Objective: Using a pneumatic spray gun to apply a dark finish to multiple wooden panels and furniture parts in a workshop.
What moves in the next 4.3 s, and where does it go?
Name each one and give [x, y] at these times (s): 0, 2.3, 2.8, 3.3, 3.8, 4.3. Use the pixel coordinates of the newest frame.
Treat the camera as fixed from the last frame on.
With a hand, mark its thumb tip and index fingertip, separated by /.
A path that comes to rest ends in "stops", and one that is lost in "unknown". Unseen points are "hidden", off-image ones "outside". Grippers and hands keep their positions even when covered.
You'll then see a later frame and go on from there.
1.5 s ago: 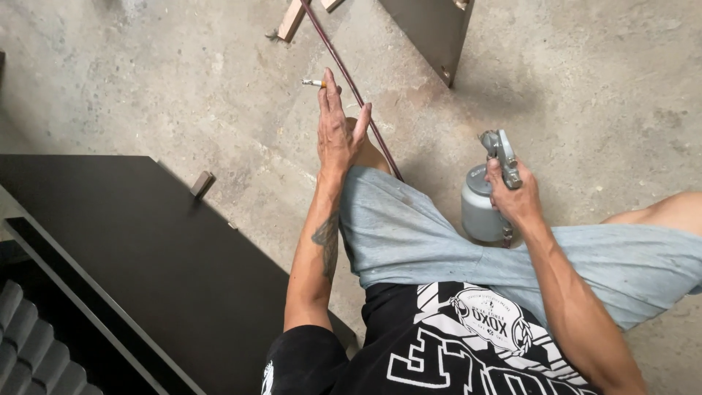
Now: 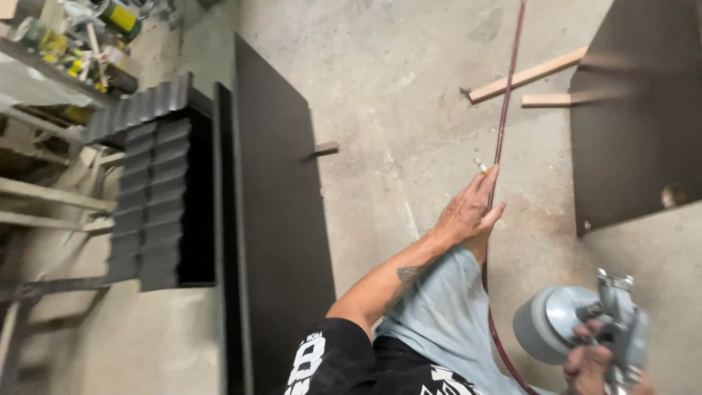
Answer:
gray metal spray gun with paint cup: [581, 324] outside outside outside outside outside
cigarette: [482, 167] outside outside outside outside outside
dark red air hose: [498, 154] outside outside outside outside outside
left hand: [501, 207]/[497, 166] outside outside outside outside outside

